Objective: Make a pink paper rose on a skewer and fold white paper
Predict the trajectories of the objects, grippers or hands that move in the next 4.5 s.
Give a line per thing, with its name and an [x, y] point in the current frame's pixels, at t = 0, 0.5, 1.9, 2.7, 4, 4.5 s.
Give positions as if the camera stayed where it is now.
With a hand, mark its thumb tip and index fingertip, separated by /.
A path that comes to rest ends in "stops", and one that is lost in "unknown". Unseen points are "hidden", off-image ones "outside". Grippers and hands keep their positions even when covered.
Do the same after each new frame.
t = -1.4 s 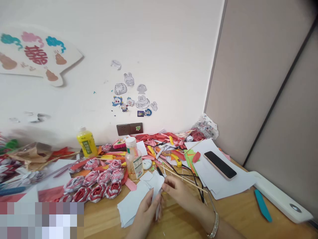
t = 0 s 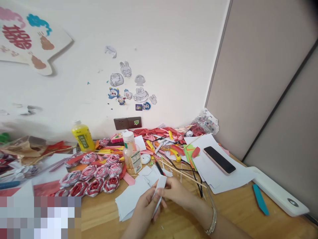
small white paper piece: [160, 191] [161, 184] [164, 183] [164, 181] [161, 202] [158, 207]
left hand: [163, 188]/[166, 205] [162, 188]/[162, 197] [161, 187]/[160, 194] [162, 191]/[160, 193] [165, 194]/[164, 205] [166, 192]/[163, 203]
right hand: [157, 187]/[158, 193] [161, 178]/[157, 181] [160, 187]/[158, 188] [159, 188]/[156, 187] [163, 186]/[164, 187] [160, 188]/[158, 187]

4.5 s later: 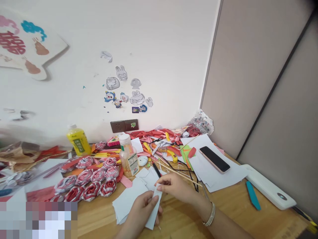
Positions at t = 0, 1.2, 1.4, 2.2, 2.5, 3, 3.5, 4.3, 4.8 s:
small white paper piece: [155, 208] [153, 204] [152, 208] [153, 188] [155, 187] [155, 190] [154, 197] [156, 203] [156, 200]
left hand: [162, 193]/[160, 205] [159, 189]/[156, 203] [161, 192]/[157, 201] [158, 195]/[154, 201] [159, 199]/[155, 201] [157, 200]/[156, 202] [154, 191]/[156, 200] [154, 189]/[156, 195] [156, 189]/[155, 191]
right hand: [156, 189]/[155, 189] [157, 181]/[162, 192] [153, 188]/[161, 195] [159, 175]/[165, 183] [161, 172]/[166, 182] [158, 176]/[163, 185] [153, 184]/[155, 191] [157, 185]/[163, 191] [156, 189]/[149, 186]

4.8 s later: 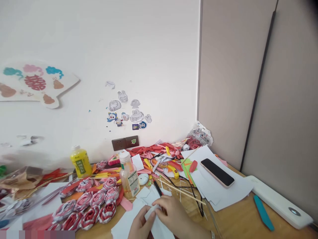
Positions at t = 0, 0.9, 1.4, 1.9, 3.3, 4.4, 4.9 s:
small white paper piece: [158, 225] [163, 231] [163, 234] [162, 236] [164, 229] [154, 195] [155, 197]
left hand: [157, 211]/[157, 214] [156, 209]/[157, 215] [155, 209]/[155, 214] [154, 209]/[156, 214] [155, 211]/[152, 222] [155, 208]/[153, 216] [157, 210]/[155, 219]
right hand: [158, 211]/[151, 208] [158, 208]/[155, 214] [157, 213]/[158, 213] [157, 212]/[156, 216] [159, 212]/[159, 215] [157, 211]/[156, 213] [159, 209]/[157, 211]

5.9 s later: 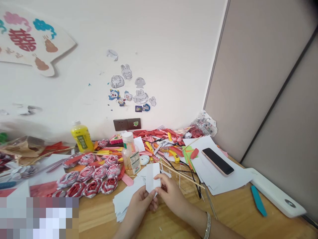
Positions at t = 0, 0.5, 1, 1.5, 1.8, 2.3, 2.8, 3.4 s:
small white paper piece: [153, 178] [153, 178] [154, 178] [151, 191] [153, 198] [153, 203] stops
left hand: [159, 188]/[155, 195] [159, 187]/[156, 193] [159, 187]/[156, 196] [151, 182]/[152, 181] [156, 188]/[155, 193] [156, 189]/[154, 198] [157, 188]/[157, 194] [154, 186]/[153, 195]
right hand: [158, 190]/[154, 180] [158, 189]/[153, 179] [160, 186]/[155, 177] [156, 193]/[153, 176] [159, 179]/[154, 183] [155, 186]/[156, 189] [156, 185]/[160, 195] [156, 187]/[166, 194]

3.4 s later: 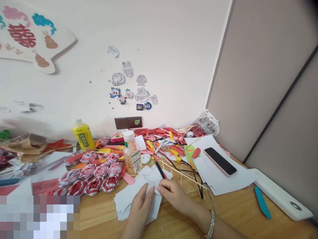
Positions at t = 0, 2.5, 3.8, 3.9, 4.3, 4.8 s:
small white paper piece: [154, 202] [153, 177] [155, 180] [156, 180] [156, 182] [161, 183]
left hand: [156, 186]/[155, 195] [155, 186]/[154, 191] [163, 192]/[161, 193] [163, 191]/[161, 192] [163, 192]/[161, 194] [159, 187]/[154, 196]
right hand: [157, 187]/[167, 194] [160, 188]/[154, 190] [160, 190]/[158, 184] [160, 191]/[157, 185] [161, 190]/[158, 185] [170, 169]/[168, 165]

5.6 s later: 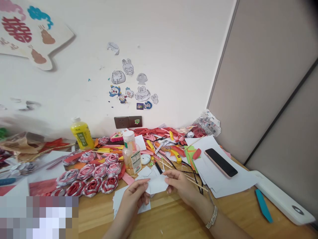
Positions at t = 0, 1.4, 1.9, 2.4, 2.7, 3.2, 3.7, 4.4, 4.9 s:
small white paper piece: [157, 185] [157, 192] [159, 197] [160, 198] [161, 201] [159, 196] [158, 202] [159, 202] [161, 197]
left hand: [150, 183]/[151, 181] [155, 186]/[153, 190] [156, 189]/[155, 195] [158, 191]/[156, 197] [159, 193]/[156, 200] [157, 188]/[154, 198] [161, 195]/[162, 196] [160, 195]/[162, 201] [159, 194]/[158, 205]
right hand: [164, 179]/[162, 176] [161, 187]/[161, 190] [160, 192]/[158, 194] [160, 192]/[159, 196] [161, 195]/[159, 197] [164, 187]/[163, 192] [161, 191]/[159, 197] [162, 190]/[162, 197] [165, 181]/[168, 188]

